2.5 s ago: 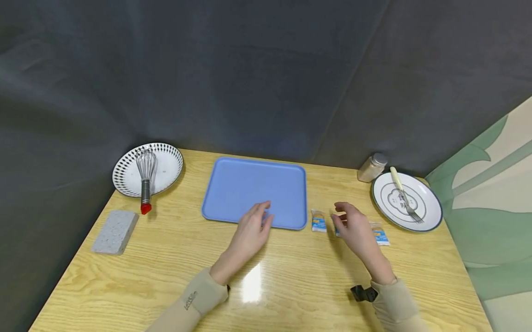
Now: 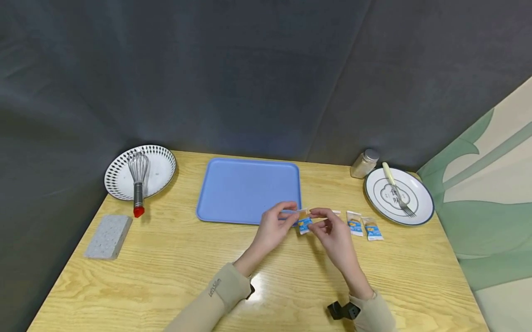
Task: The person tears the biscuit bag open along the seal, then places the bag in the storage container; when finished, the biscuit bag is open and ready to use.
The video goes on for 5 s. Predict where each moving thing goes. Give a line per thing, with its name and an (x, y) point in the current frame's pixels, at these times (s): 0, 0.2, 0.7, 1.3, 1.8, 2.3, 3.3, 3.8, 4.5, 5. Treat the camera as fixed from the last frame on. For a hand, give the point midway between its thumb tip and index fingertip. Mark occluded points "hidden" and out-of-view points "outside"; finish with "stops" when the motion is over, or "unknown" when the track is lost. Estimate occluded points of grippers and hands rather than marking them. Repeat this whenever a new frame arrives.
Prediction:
small blue biscuit packet: (304, 222) (298, 225) (290, 229) (283, 231) (280, 235) (277, 226) (275, 226) (276, 221) (266, 215) (270, 219)
left hand: (304, 210) (302, 213) (298, 216) (295, 217) (296, 223) (291, 214) (289, 213) (289, 208) (277, 201) (280, 206)
right hand: (316, 218) (310, 221) (301, 230) (295, 229) (296, 223) (292, 215) (289, 214) (289, 214) (276, 226) (290, 213)

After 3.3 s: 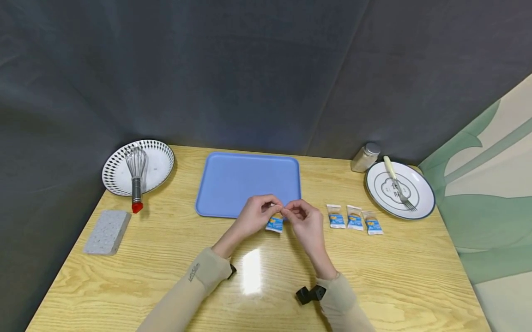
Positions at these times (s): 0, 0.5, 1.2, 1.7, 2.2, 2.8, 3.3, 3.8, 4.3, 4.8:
small blue biscuit packet: (275, 221) (275, 217) (265, 211) (267, 215) (271, 213) (283, 209) stops
left hand: (289, 208) (289, 204) (277, 197) (280, 201) (279, 199) (282, 201) (285, 207) (285, 205) stops
right hand: (289, 210) (288, 210) (276, 222) (289, 209) (293, 207) (298, 208) (300, 203) stops

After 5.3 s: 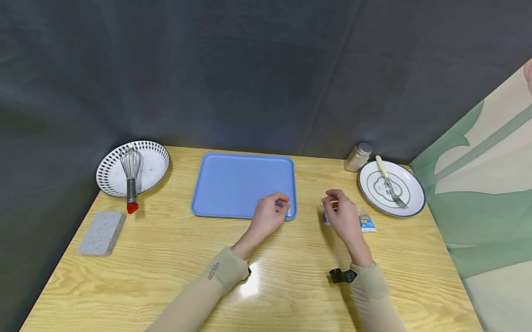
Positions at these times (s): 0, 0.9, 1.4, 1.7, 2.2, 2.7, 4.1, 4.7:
small blue biscuit packet: (327, 219) (328, 215) (323, 210) (315, 209) (301, 209) (290, 215) (282, 218) (283, 217)
left hand: (295, 202) (333, 216) (324, 212) (315, 207) (303, 201) (301, 201) (299, 207) (296, 202)
right hand: (331, 197) (342, 211) (336, 205) (327, 205) (314, 207) (301, 212) (298, 209) (296, 207)

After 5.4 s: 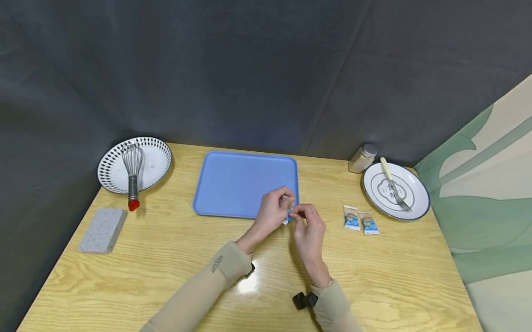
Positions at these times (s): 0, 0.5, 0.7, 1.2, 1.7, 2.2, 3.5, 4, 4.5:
small blue biscuit packet: (288, 213) (286, 213) (283, 210) (277, 211) (277, 206) (284, 196) (281, 191) stops
left hand: (300, 200) (297, 201) (294, 197) (291, 196) (284, 192) (280, 188) (276, 190) (274, 189) (290, 187)
right hand: (300, 213) (294, 219) (290, 225) (295, 210) (292, 212) (301, 194) (299, 187) (300, 186) (323, 186)

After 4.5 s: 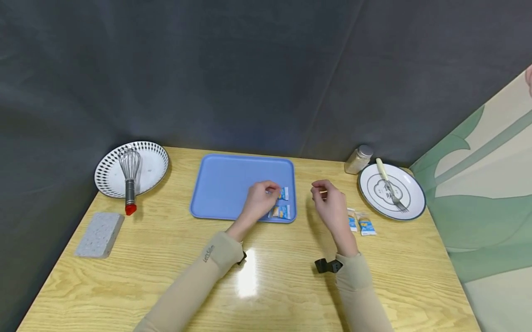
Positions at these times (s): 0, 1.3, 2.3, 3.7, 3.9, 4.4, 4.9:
small blue biscuit packet: (352, 220) (349, 216) (345, 218) (294, 215) (290, 216) (283, 216) (277, 212)
left hand: (287, 189) (358, 222) (352, 217) (307, 203) (305, 204) (299, 204) (292, 200)
right hand: (319, 187) (362, 213) (358, 211) (307, 210) (304, 212) (299, 207) (293, 202)

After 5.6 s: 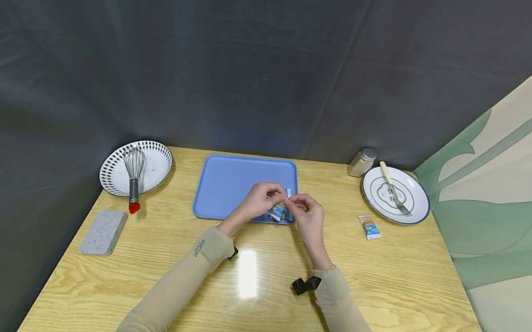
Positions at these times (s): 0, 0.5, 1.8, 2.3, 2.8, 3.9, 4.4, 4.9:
small blue biscuit packet: (277, 210) (276, 210) (279, 209) (280, 210) (281, 211) (271, 205) (268, 196) (254, 189)
left hand: (293, 198) (291, 198) (293, 198) (294, 201) (294, 202) (282, 192) (264, 189) (251, 188)
right hand: (293, 200) (291, 199) (292, 207) (292, 210) (291, 213) (296, 207) (281, 200) (270, 186)

